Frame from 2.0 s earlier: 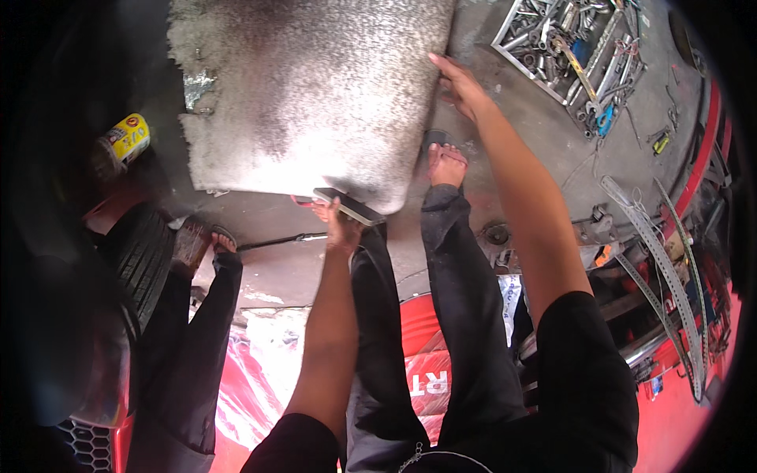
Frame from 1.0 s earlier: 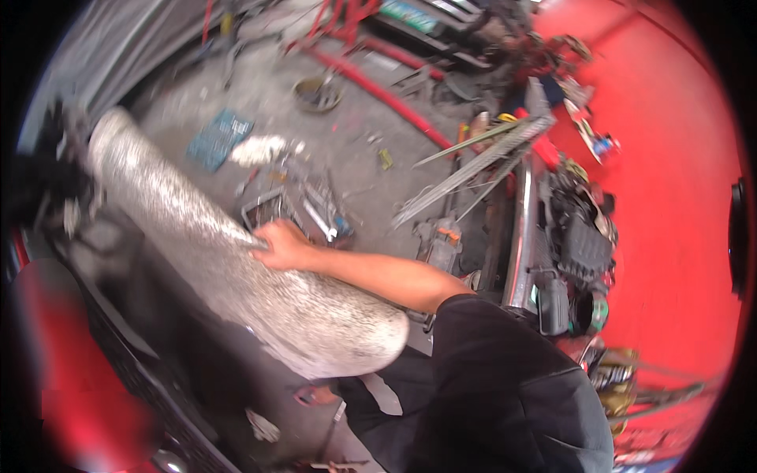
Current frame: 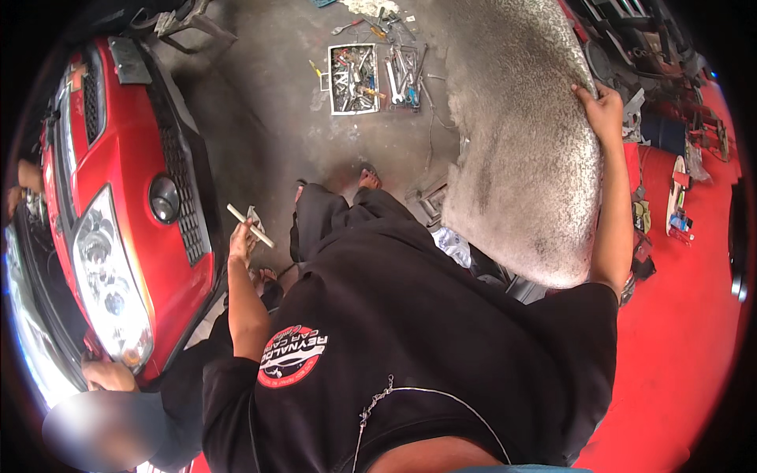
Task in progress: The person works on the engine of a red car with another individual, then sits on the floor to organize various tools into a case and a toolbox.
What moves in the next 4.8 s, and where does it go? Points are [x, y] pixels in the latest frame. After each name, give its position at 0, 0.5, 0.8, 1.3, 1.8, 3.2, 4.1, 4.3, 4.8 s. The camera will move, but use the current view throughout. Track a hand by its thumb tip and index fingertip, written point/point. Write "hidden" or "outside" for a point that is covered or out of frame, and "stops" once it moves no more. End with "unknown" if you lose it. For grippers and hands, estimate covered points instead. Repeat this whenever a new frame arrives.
grey insulation mat: [520, 136] [552, 119] [539, 22] outside outside hidden hidden hidden hidden
scrub brush: [251, 226] [255, 219] [255, 161] hidden hidden hidden outside outside [454, 4]
left hand: [246, 222]/[250, 222] [257, 213]/[257, 218] [255, 157]/[253, 158] [334, 103]/[331, 106] outside outside outside outside outside/[438, 4]
right hand: [574, 87]/[580, 86] [593, 50]/[603, 53] [585, 2]/[591, 4] unknown

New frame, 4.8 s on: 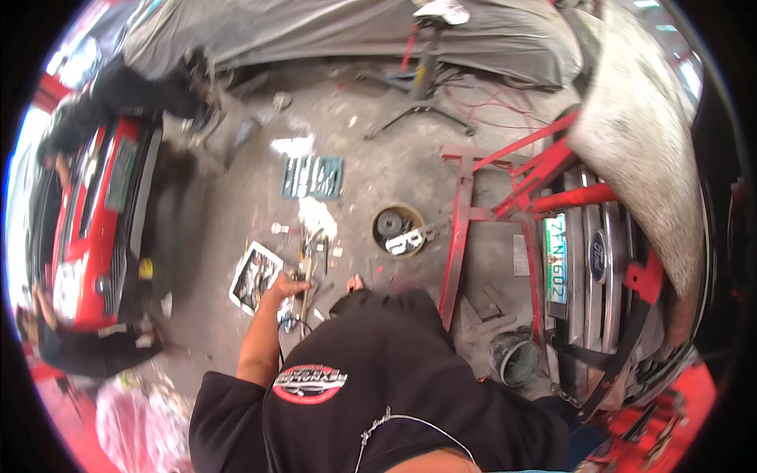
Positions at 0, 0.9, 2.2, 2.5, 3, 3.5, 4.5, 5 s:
scrub brush: [307, 287] [352, 400] outside outside outside [298, 472] hidden hidden
left hand: [312, 286]/[301, 279] [349, 401]/[353, 407] outside outside outside outside [285, 406]/[288, 408] [308, 360]/[322, 370]
right hand: [417, 292]/[420, 289] [371, 277]/[369, 278] [296, 278]/[298, 274] [296, 275]/[296, 276] [301, 306]/[304, 307] [266, 333]/[270, 332] [316, 335]/[339, 326] [356, 298]/[365, 292]

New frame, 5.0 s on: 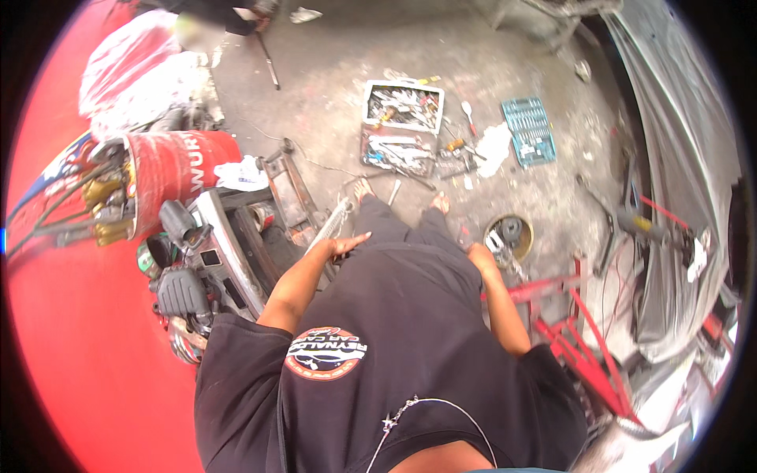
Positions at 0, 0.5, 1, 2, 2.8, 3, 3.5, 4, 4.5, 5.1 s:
left hand: [376, 235]/[363, 243] [392, 209]/[395, 201] [357, 251]/[355, 240] [337, 220]/[335, 219] [336, 207]/[331, 207] [360, 203]/[351, 201] [364, 184]/[347, 171] [346, 160]/[338, 156] [342, 175]/[336, 163] [390, 160]/[387, 159]
right hand: [463, 255]/[470, 259] [464, 210]/[470, 213] [467, 240]/[471, 239] [428, 226]/[438, 228] [425, 207]/[438, 212] [437, 201]/[435, 210] [448, 212]/[446, 217] [411, 177]/[410, 179] [407, 203]/[418, 199] [401, 153]/[400, 156]

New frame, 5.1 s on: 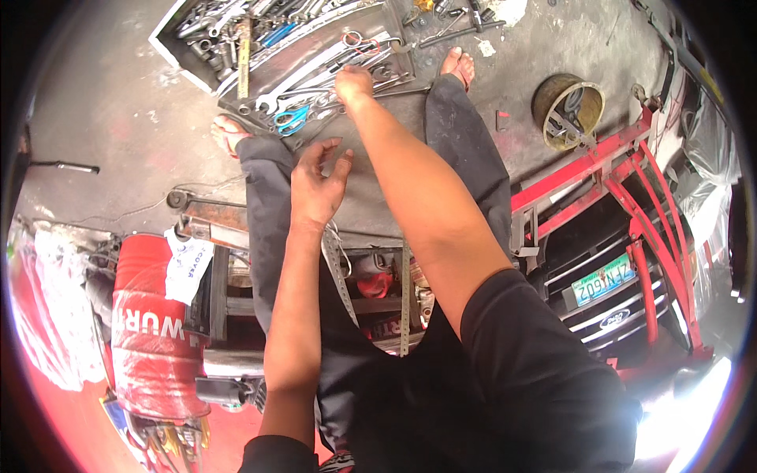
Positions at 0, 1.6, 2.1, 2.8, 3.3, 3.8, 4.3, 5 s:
bunch of socket bars and sockets: [459, 32] [459, 32] [473, 37] [494, 69] [465, 78] [441, 83] [505, 62] [396, 64]
small chrome socket: hidden hidden hidden [470, 77] [444, 90] [425, 96] [272, 72] hidden
left hand: [347, 155]/[336, 144] [291, 94]/[289, 93] [358, 84]/[352, 69] [468, 72]/[441, 79] [442, 83]/[431, 104] [435, 100]/[407, 114] [277, 82]/[252, 82] [398, 27]/[393, 41]
right hand: [338, 71]/[338, 73] [453, 64]/[455, 67] [460, 31]/[466, 37] [474, 84]/[482, 75] [453, 95]/[458, 85] [440, 89]/[443, 79] [486, 72]/[487, 72] [419, 80]/[409, 72]

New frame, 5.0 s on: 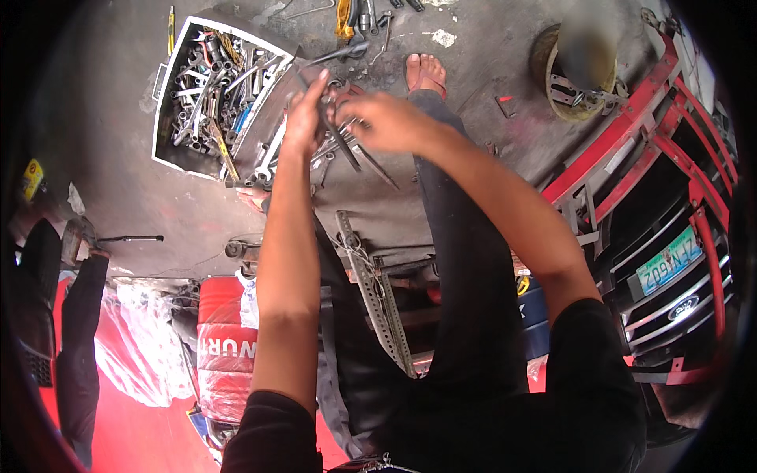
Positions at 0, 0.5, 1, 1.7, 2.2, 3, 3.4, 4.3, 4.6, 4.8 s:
bunch of socket bars and sockets: [325, 118] [305, 73] [379, 45] outside outside [360, 51] [447, 122] outside outside outside
handful of black impact sockets: hidden [505, 28] [505, 28] [527, 33] [493, 15] outside [639, 77] hidden outside outside
left hand: [319, 76]/[325, 89] [326, 73]/[315, 80] [399, 41]/[385, 59] [379, 4]/[347, 1] [388, 6]/[364, 6] [374, 65]/[362, 76] [455, 138]/[437, 143] outside outside outside
right hand: [356, 122]/[345, 117] [372, 28]/[376, 43] [387, 47]/[378, 64] [507, 26]/[518, 31] [514, 6]/[522, 16] outside [626, 59]/[605, 34] unknown

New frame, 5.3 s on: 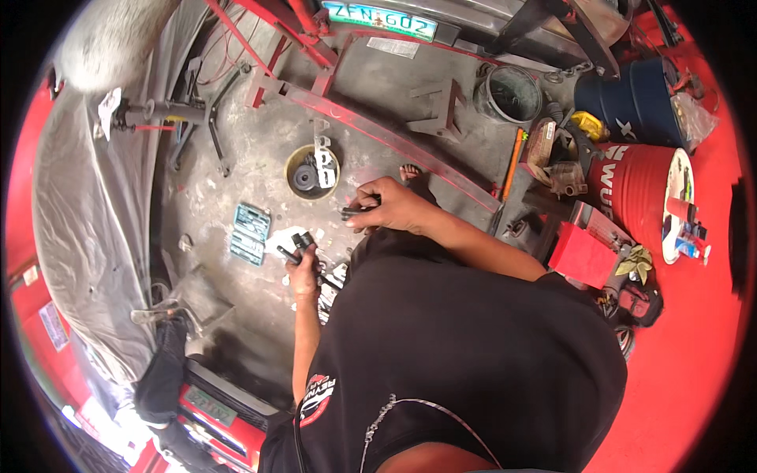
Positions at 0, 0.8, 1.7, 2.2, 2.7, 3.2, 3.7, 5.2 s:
bunch of socket bars and sockets: [299, 248] [324, 157] [483, 126] [559, 132] [595, 159] [613, 161] [615, 181] [547, 159]
handful of black impact sockets: [360, 207] [509, 223] [570, 210] [581, 277] [572, 308] [582, 295] [574, 248] [583, 261]
red socket set case: [582, 254] [582, 254] [582, 254] [598, 262] [595, 269] [602, 266] [594, 264] [594, 264]
left hand: [312, 250]/[310, 253] [337, 161]/[331, 163] [489, 133]/[480, 135] [560, 139]/[553, 137] [591, 169]/[588, 164] [609, 167]/[607, 162] [609, 183]/[609, 178] [543, 162]/[547, 155]
right hand: [347, 226]/[374, 211] [500, 216]/[504, 222] [564, 221]/[566, 214] [574, 281]/[579, 274] [571, 304]/[571, 304] [588, 286]/[582, 288] [578, 256]/[578, 256] [582, 257]/[582, 265]

